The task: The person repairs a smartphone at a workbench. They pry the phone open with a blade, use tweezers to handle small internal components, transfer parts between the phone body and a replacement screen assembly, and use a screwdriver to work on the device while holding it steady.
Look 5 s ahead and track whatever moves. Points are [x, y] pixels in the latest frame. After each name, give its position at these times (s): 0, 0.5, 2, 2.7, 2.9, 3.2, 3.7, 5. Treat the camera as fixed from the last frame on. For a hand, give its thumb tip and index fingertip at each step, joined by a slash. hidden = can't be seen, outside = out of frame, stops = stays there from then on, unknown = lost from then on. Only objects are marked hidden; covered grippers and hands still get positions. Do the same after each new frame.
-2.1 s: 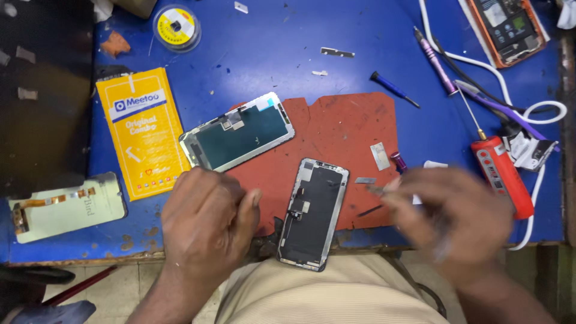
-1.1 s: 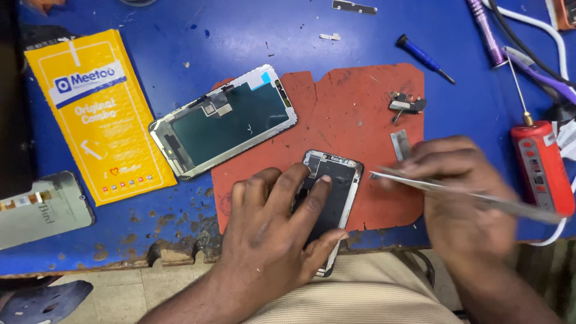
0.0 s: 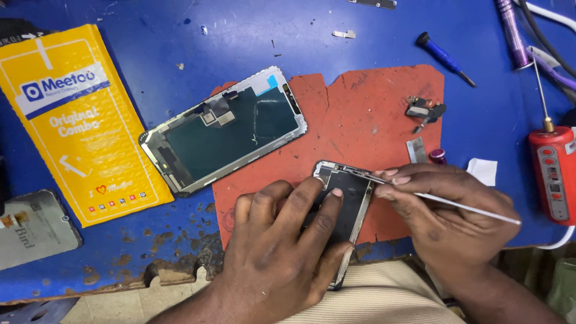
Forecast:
metal tweezers: [436, 198] [429, 155] [415, 165] [408, 146] [401, 140] [397, 132] hidden outside
black-backed phone screen assembly: [333, 221] [333, 221] [333, 221] [333, 221] [333, 221] [333, 221] [312, 213] outside
left hand: [342, 248]/[333, 197] [318, 213]/[312, 187] [278, 144]/[275, 139] [257, 92]/[265, 97] [252, 89]/[259, 91] [246, 97]/[233, 95] [241, 103]/[244, 92] [246, 162]/[253, 155]
right hand: [388, 189]/[404, 180] [410, 152]/[417, 156] [384, 163]/[397, 153] [374, 145]/[384, 136] [370, 138]/[378, 130] [387, 123]/[382, 113] [321, 207]/[300, 199] outside

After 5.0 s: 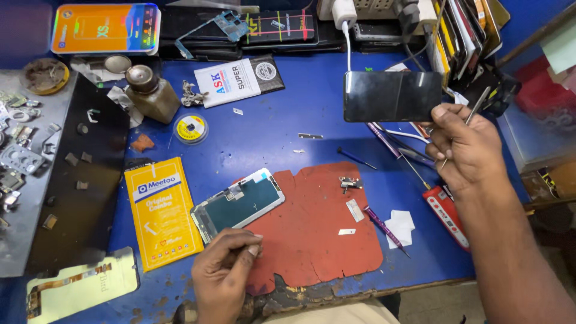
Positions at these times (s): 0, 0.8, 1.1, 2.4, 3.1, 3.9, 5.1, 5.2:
metal tweezers: [468, 121] [379, 152] [390, 179] [385, 253] [374, 253] [376, 235] [372, 248] [371, 251]
black-backed phone screen assembly: [393, 96] [351, 111] [347, 133] stops
left hand: [252, 247]/[257, 241] [256, 248]/[264, 238] [280, 241]/[286, 220] [280, 284]/[290, 259] [292, 296]/[299, 267] [291, 295]/[299, 266] [301, 272]/[296, 259] [301, 273]/[296, 260]
right hand: [438, 112]/[440, 112] [386, 139]/[375, 133] [403, 185]/[403, 175] [355, 248]/[359, 239] [349, 249]/[350, 242] [350, 238]/[355, 228] [346, 263]/[355, 247] [345, 268]/[353, 252]

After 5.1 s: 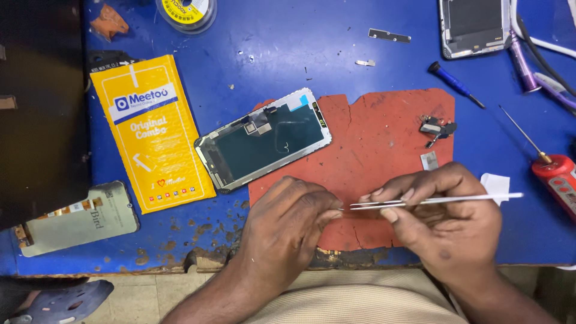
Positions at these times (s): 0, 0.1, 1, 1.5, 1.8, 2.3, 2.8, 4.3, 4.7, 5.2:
metal tweezers: [436, 201] [434, 204] [433, 169] [440, 188] [440, 191] [489, 150] [476, 145] [417, 289] [438, 235] [450, 241]
small black earpiece speaker with flex cable: [436, 129] [436, 129] [436, 129] [436, 129] [436, 129] [436, 129] [433, 129] [355, 205] [354, 239] [354, 238]
left hand: [336, 216]/[334, 202] [336, 216]/[334, 203] [331, 208]/[328, 199] [331, 207]/[329, 199] [330, 208]/[327, 202] [326, 206]/[325, 201] [324, 204]/[325, 200] [354, 200]/[349, 196] [353, 237]/[346, 227] [351, 232]/[351, 222]
right hand: [393, 210]/[413, 196] [390, 214]/[409, 202] [416, 180]/[426, 166] [401, 185]/[416, 176] [401, 189]/[417, 178] [477, 141]/[483, 124] [443, 138]/[455, 126] [361, 225]/[384, 217] [377, 221]/[376, 205] [372, 224]/[378, 207]

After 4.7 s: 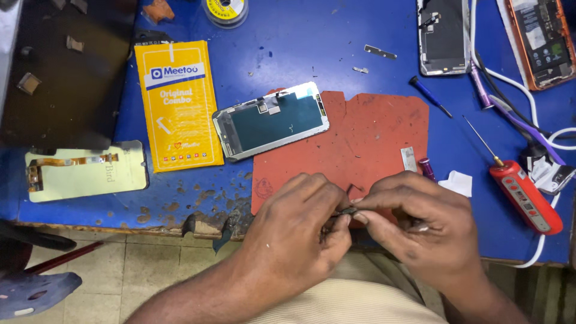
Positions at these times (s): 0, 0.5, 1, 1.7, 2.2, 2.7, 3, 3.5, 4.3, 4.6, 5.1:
metal tweezers: [416, 227] [426, 233] [424, 242] [407, 195] [403, 189] [401, 191] [419, 207] [417, 250] [404, 216] [394, 206] [464, 210]
small black earpiece speaker with flex cable: [347, 211] [346, 211] [345, 214] [343, 208] [344, 209] [344, 211] [339, 206] [335, 211] [335, 217] [327, 212] [324, 209]
left hand: [343, 224]/[338, 212] [342, 219]/[343, 207] [343, 220]/[344, 207] [339, 217]/[341, 208] [338, 216]/[343, 209] [337, 217]/[342, 212] [335, 215]/[339, 204] [333, 217]/[338, 205] [338, 227]/[337, 212] [334, 218]/[335, 211] [332, 215]/[332, 212]
right hand: [364, 215]/[364, 198] [360, 218]/[366, 201] [362, 217]/[366, 203] [361, 209]/[361, 214] [361, 207]/[364, 213] [360, 207]/[364, 216] [355, 213]/[357, 208] [355, 219]/[360, 207] [355, 220]/[360, 222] [350, 218]/[352, 222] [498, 191]/[432, 207]

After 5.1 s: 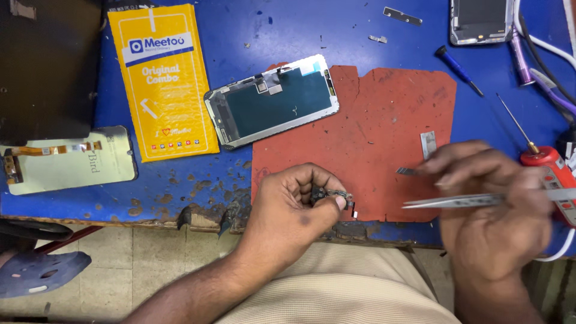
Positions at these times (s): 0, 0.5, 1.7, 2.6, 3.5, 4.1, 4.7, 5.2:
metal tweezers: [491, 199] [458, 178] [444, 173] [461, 177] [436, 237] [431, 238] [449, 229] [432, 226]
small black earpiece speaker with flex cable: [332, 195] [329, 201] [332, 210] [333, 205] stops
left hand: [340, 202]/[341, 197] [336, 207]/[338, 200] [340, 217]/[341, 209] [343, 212]/[344, 207] [346, 207]/[348, 200] stops
right hand: [535, 180]/[452, 194] [412, 165]/[427, 161] [405, 167]/[419, 159] [415, 172]/[436, 170] [384, 224]/[423, 220] [378, 227]/[415, 223] [394, 209]/[439, 210] [382, 213]/[420, 210]

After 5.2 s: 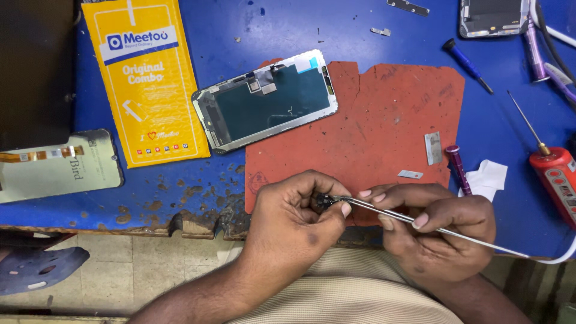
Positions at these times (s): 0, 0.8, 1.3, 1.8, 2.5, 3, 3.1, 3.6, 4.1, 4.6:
metal tweezers: [436, 228] [438, 230] [438, 233] [437, 233] [469, 226] [401, 203] [399, 205] [392, 216] stops
small black earpiece speaker with flex cable: [330, 201] [331, 201] [330, 201] [330, 201] [334, 201] [340, 212] [339, 213] [340, 217] stops
left hand: [346, 208]/[348, 200] [346, 208]/[348, 200] [346, 209]/[347, 201] [345, 208]/[347, 200] [345, 210]/[347, 202] [345, 219]/[347, 208] [347, 220]/[347, 208] [344, 225]/[345, 214] [343, 226]/[344, 217] [343, 226]/[343, 219]
right hand: [384, 214]/[424, 211] [385, 214]/[425, 215] [383, 216]/[423, 217] [383, 214]/[423, 216] [418, 218]/[443, 212] [363, 216]/[367, 210] [363, 217]/[367, 211] [360, 218]/[372, 216] [359, 225]/[367, 218] [356, 226]/[364, 221]

